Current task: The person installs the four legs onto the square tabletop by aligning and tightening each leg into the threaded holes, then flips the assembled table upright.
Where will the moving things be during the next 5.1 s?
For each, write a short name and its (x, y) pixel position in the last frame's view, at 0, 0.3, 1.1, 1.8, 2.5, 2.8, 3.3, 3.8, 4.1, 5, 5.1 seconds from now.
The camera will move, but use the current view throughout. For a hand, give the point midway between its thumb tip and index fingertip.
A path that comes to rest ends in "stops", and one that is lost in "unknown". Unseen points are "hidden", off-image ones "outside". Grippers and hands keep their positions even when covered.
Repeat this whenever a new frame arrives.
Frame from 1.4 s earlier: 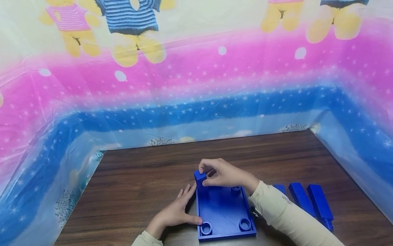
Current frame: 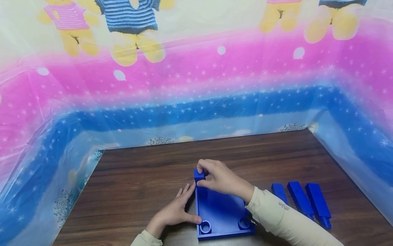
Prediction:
blue square table leg: (280, 194) (280, 194) (280, 194) (280, 194) (280, 211) (280, 211) (281, 208) (279, 202) (274, 200) (253, 198) (249, 195)
right hand: (195, 177) (197, 171) (239, 156) (260, 172) (261, 185) (264, 185) (264, 185) (260, 180) (257, 178) (237, 173) (234, 175)

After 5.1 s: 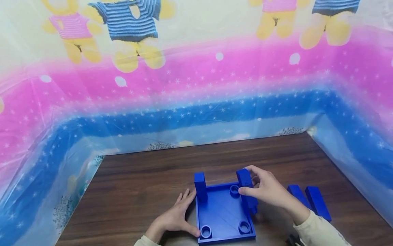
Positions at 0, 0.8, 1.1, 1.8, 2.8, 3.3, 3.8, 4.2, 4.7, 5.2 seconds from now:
blue square table leg: (247, 191) (222, 196) (214, 199) (206, 212) (205, 221) stops
right hand: (234, 179) (211, 187) (204, 189) (197, 200) (196, 212) (196, 211) (194, 211) (194, 214) (198, 211) (198, 211)

